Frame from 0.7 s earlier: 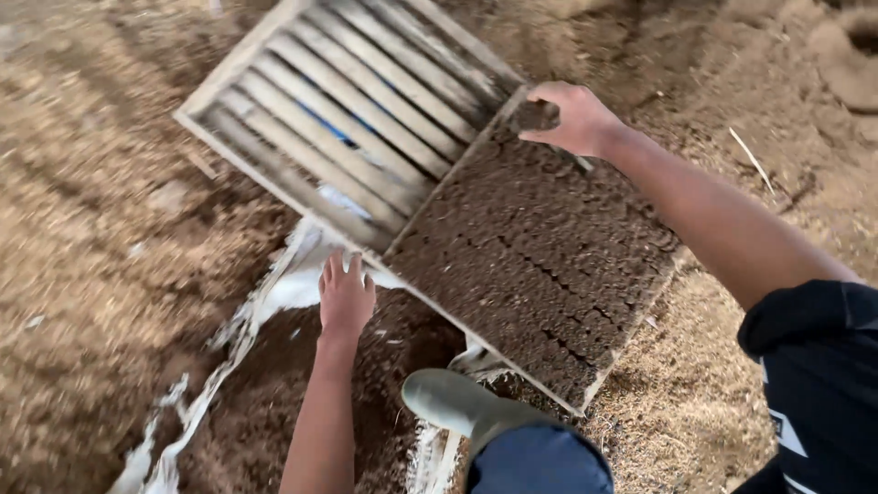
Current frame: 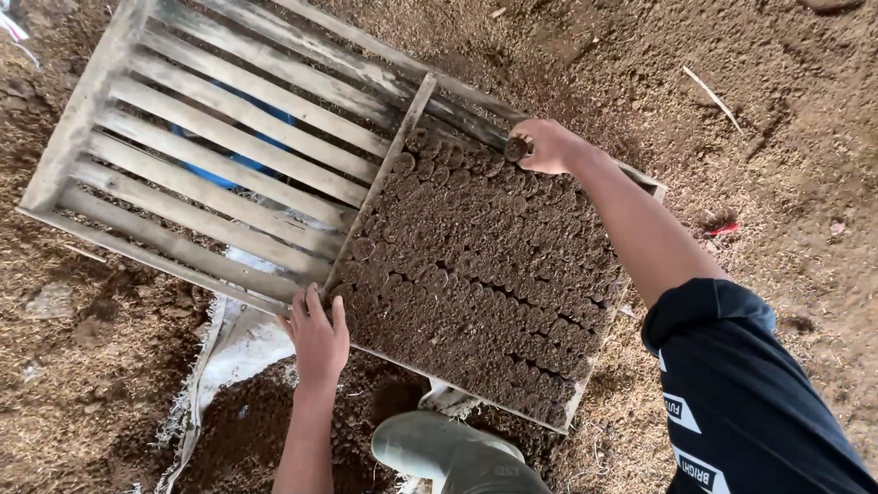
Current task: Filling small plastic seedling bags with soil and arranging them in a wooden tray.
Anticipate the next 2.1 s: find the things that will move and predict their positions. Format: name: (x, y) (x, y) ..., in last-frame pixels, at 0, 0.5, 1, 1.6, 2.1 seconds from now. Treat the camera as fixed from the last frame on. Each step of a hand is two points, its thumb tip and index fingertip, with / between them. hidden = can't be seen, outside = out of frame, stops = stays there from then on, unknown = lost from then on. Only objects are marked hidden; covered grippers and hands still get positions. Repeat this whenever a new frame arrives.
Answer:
right hand: (524, 166)/(512, 142) (514, 150)/(510, 143) (508, 146)/(522, 164) (509, 150)/(521, 166) (528, 111)/(513, 122)

